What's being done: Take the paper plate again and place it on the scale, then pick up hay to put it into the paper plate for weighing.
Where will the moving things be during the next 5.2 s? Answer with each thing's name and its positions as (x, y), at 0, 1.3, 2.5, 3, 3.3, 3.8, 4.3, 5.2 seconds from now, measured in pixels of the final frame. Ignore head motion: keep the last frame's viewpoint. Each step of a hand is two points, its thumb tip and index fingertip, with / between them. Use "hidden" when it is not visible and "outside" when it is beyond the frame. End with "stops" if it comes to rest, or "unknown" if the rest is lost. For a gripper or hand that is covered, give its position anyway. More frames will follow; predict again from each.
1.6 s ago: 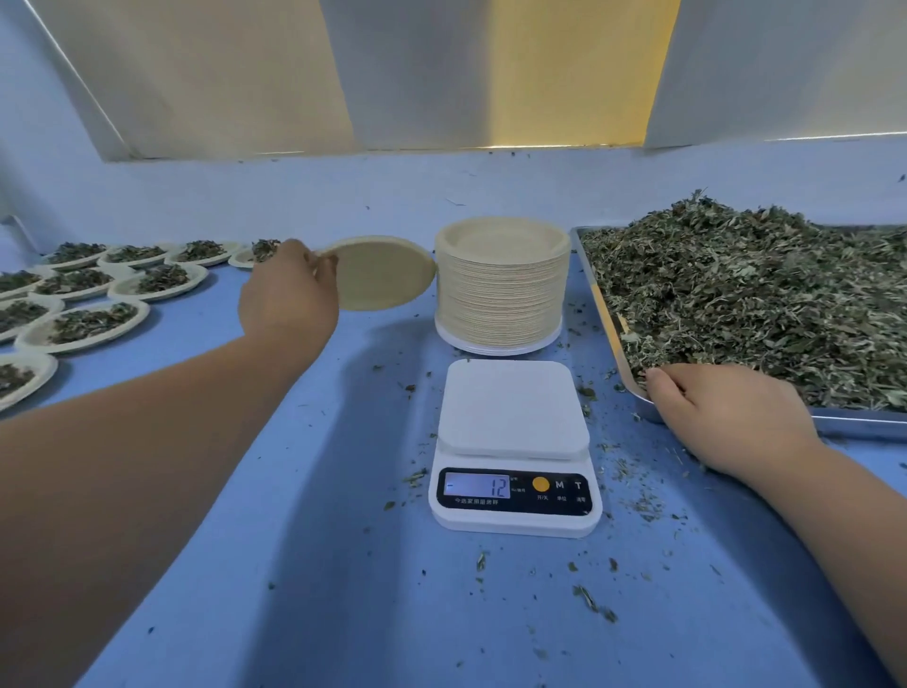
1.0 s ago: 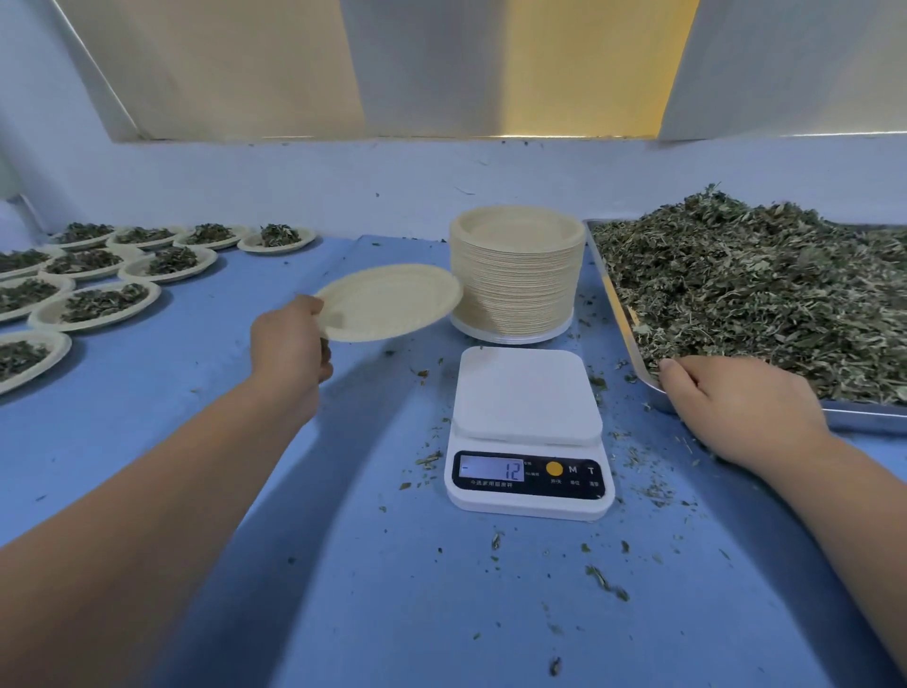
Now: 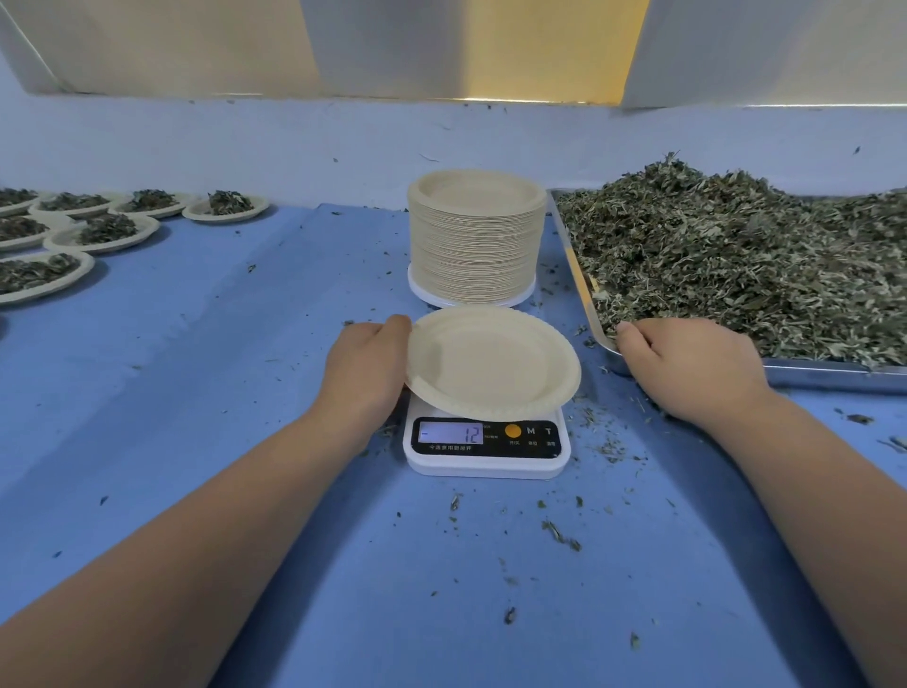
handful of hay: hidden hidden hidden hidden hidden hidden (619, 330) (512, 263)
left hand: (399, 327)/(383, 356) (369, 319)/(380, 340) (351, 328)/(365, 320) (358, 328)/(379, 317) stops
right hand: (629, 318)/(655, 360) (627, 315)/(632, 338) (566, 234)/(592, 263) (566, 248)/(605, 287) (596, 272)/(607, 301) (575, 309)/(608, 347) (598, 292)/(633, 330) (491, 200)/(532, 251)

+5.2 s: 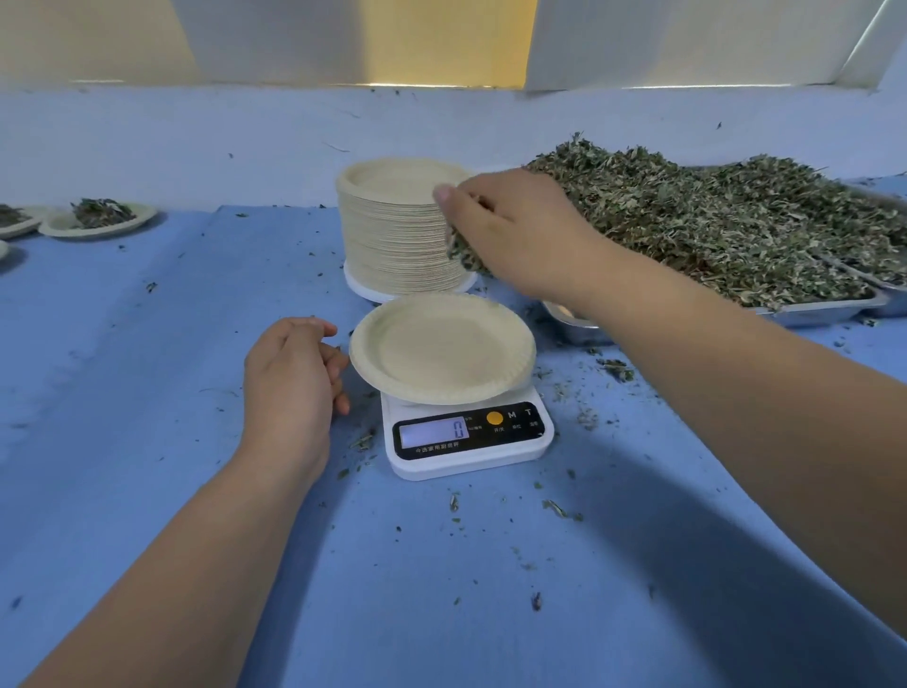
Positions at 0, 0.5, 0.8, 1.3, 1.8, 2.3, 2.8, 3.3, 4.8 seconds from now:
handful of hay: (472, 248) (445, 344) stops
small tuft of hay: hidden hidden hidden hidden hidden (437, 326) (439, 273) (442, 270) hidden
left hand: (311, 337)/(332, 330) (315, 329)/(335, 330) (315, 332)/(336, 331) (322, 338)/(339, 337) (339, 319)/(368, 314) (402, 340)/(418, 354) (387, 334)/(415, 325) (390, 336)/(416, 326) (348, 315)/(316, 291)
right hand: (443, 185)/(491, 234) (403, 248)/(452, 289) (511, 241)/(521, 274) (544, 279)/(551, 293) (423, 316)/(414, 292) (442, 327)/(424, 320) (463, 264)/(452, 258) (464, 263)/(455, 257) (507, 286)/(535, 318)

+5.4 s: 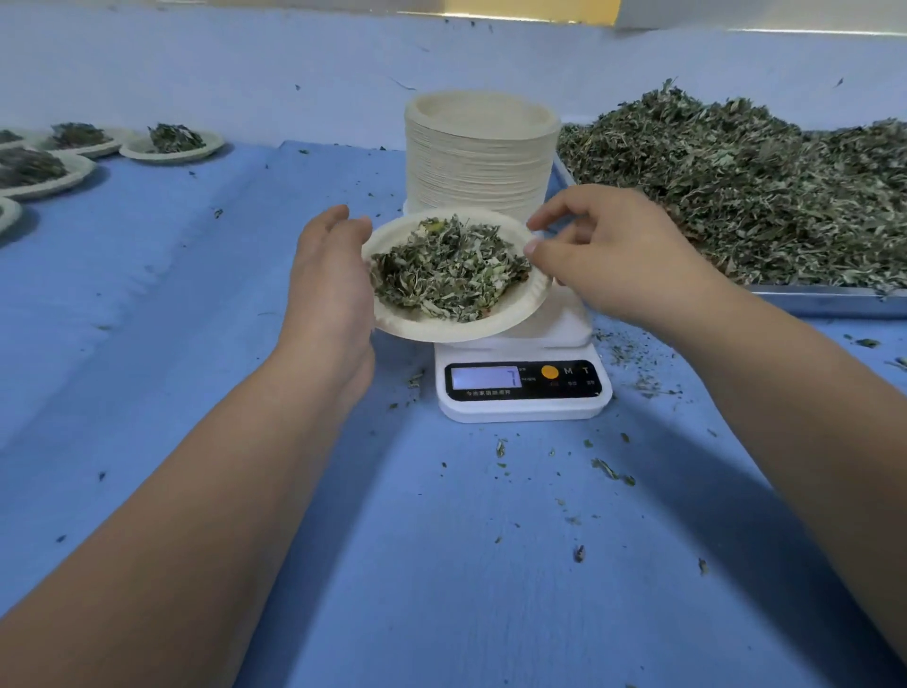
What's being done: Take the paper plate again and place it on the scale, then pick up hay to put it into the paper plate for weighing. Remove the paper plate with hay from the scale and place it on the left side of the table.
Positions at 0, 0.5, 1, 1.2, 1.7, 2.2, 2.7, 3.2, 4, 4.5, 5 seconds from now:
paper plate: (455, 275) (207, 238) (146, 219) (126, 197) (128, 181) (132, 179) (148, 179) stops
paper plate: (482, 115) (482, 115) (482, 115) (482, 115) (482, 115) (482, 115) (482, 115) (482, 115) (482, 115) (521, 120) (533, 121)
handful of hay: (449, 268) (201, 229) (142, 212) (125, 191) (128, 177) (135, 175) (151, 175) stops
left hand: (360, 225)/(353, 207) (85, 197)/(98, 194) (3, 222)/(30, 216) (27, 225)/(39, 214) (42, 222)/(52, 209) (52, 227)/(56, 210) (161, 190)/(182, 165) (450, 110)/(475, 90) (500, 119)/(484, 140) (500, 117)/(489, 135) (513, 120)/(501, 127)
right hand: (524, 239)/(526, 228) (282, 227)/(289, 220) (190, 221)/(187, 221) (166, 208)/(161, 209) (131, 186)/(163, 180) (146, 189)/(146, 180) (183, 177)/(172, 176) (581, 217)/(561, 205) (625, 232)/(638, 275) (616, 235)/(624, 268) (618, 236)/(629, 275)

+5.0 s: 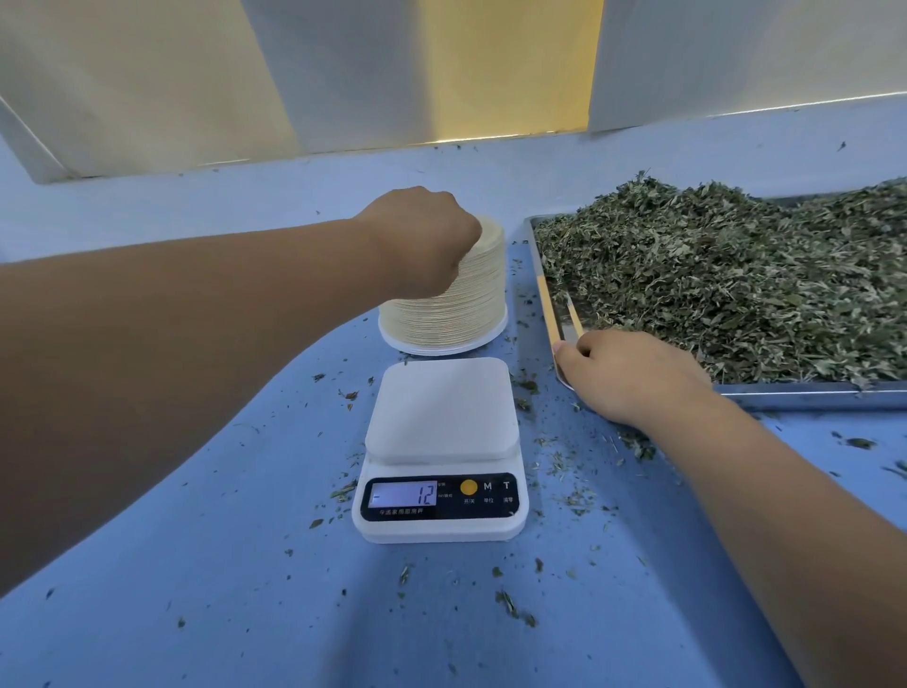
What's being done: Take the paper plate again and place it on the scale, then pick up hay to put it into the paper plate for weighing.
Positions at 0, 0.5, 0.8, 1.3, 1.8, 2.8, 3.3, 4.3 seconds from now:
paper plate: (483, 233) (441, 211) (444, 240) (420, 386) (445, 400) stops
small clump of hay: hidden hidden hidden hidden hidden hidden (589, 341) (418, 413)
left hand: (444, 243)/(437, 249) (395, 223)/(413, 215) (361, 258)/(387, 249) (347, 371)/(355, 347) (325, 397)/(350, 350) (341, 388)/(362, 375) stops
right hand: (559, 336)/(584, 370) (558, 337)/(585, 373) (559, 336)/(587, 370) (560, 336)/(590, 378) (560, 337)/(597, 379) (568, 342)/(603, 382) (574, 311)/(591, 356) (595, 326)/(611, 308)

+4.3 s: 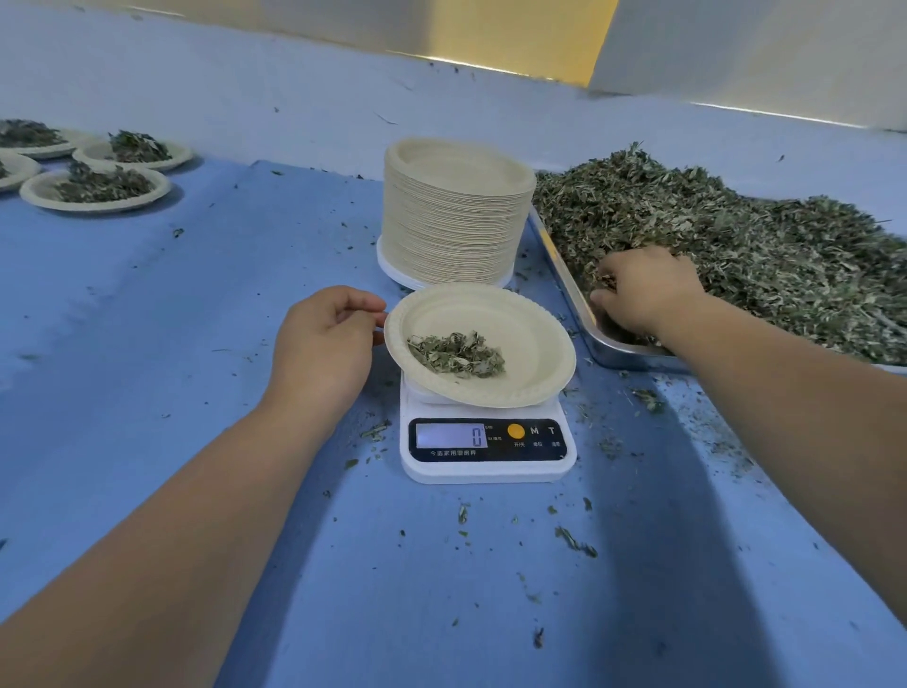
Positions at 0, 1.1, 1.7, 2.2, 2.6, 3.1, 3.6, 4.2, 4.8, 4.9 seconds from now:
handful of hay: hidden (599, 286) (611, 291) (622, 282) (596, 226) (492, 338) stops
right hand: (597, 288)/(609, 272) (586, 290)/(599, 279) (610, 265)/(620, 281) (630, 249)/(635, 271) (596, 169)/(587, 188) (500, 213)/(495, 221) (579, 282)/(614, 322) (571, 291)/(608, 325) (583, 263)/(623, 304) (575, 269)/(618, 307)

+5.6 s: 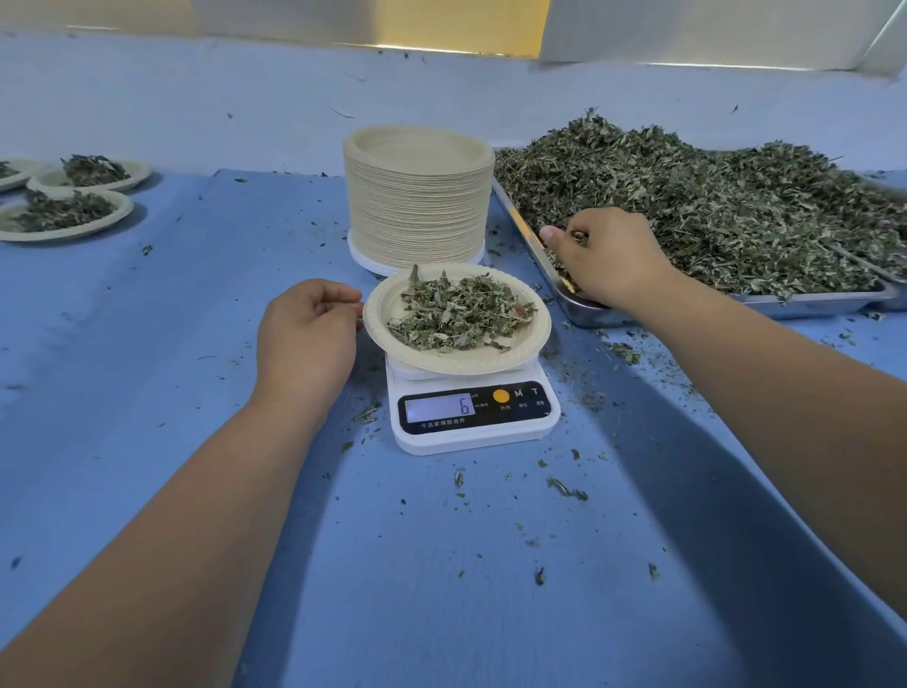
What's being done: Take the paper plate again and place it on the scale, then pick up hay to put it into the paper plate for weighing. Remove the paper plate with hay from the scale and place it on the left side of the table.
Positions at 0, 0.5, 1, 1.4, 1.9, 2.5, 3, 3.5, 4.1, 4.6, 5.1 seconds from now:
paper plate: (456, 319) (456, 319) (456, 319) (456, 319) (456, 319) (456, 319) (455, 320) (357, 309) (255, 336) (180, 344) (46, 360)
handful of hay: (469, 306) (469, 306) (469, 306) (469, 306) (469, 306) (469, 306) (469, 306) (355, 300) (214, 349) (138, 358) outside
pinch of hay: (564, 252) (524, 207) (446, 274) (456, 285) (456, 285) (456, 285) (456, 285) (352, 261) hidden hidden hidden
left hand: (344, 311)/(359, 297) (348, 309)/(362, 298) (349, 311)/(362, 299) (355, 312)/(367, 300) (353, 314)/(368, 301) (318, 283)/(341, 273) (367, 262)/(390, 279) (249, 288)/(271, 255) (149, 316)/(174, 284) (44, 340)/(81, 299) outside
right hand: (548, 221)/(584, 260) (486, 185)/(509, 229) (433, 221)/(421, 250) (453, 248)/(432, 253) (545, 254)/(532, 261) (530, 252)/(527, 260) (525, 260)/(535, 281) (424, 245)/(432, 235) (154, 341)/(173, 321) (221, 374)/(267, 330) (63, 421)/(128, 371)

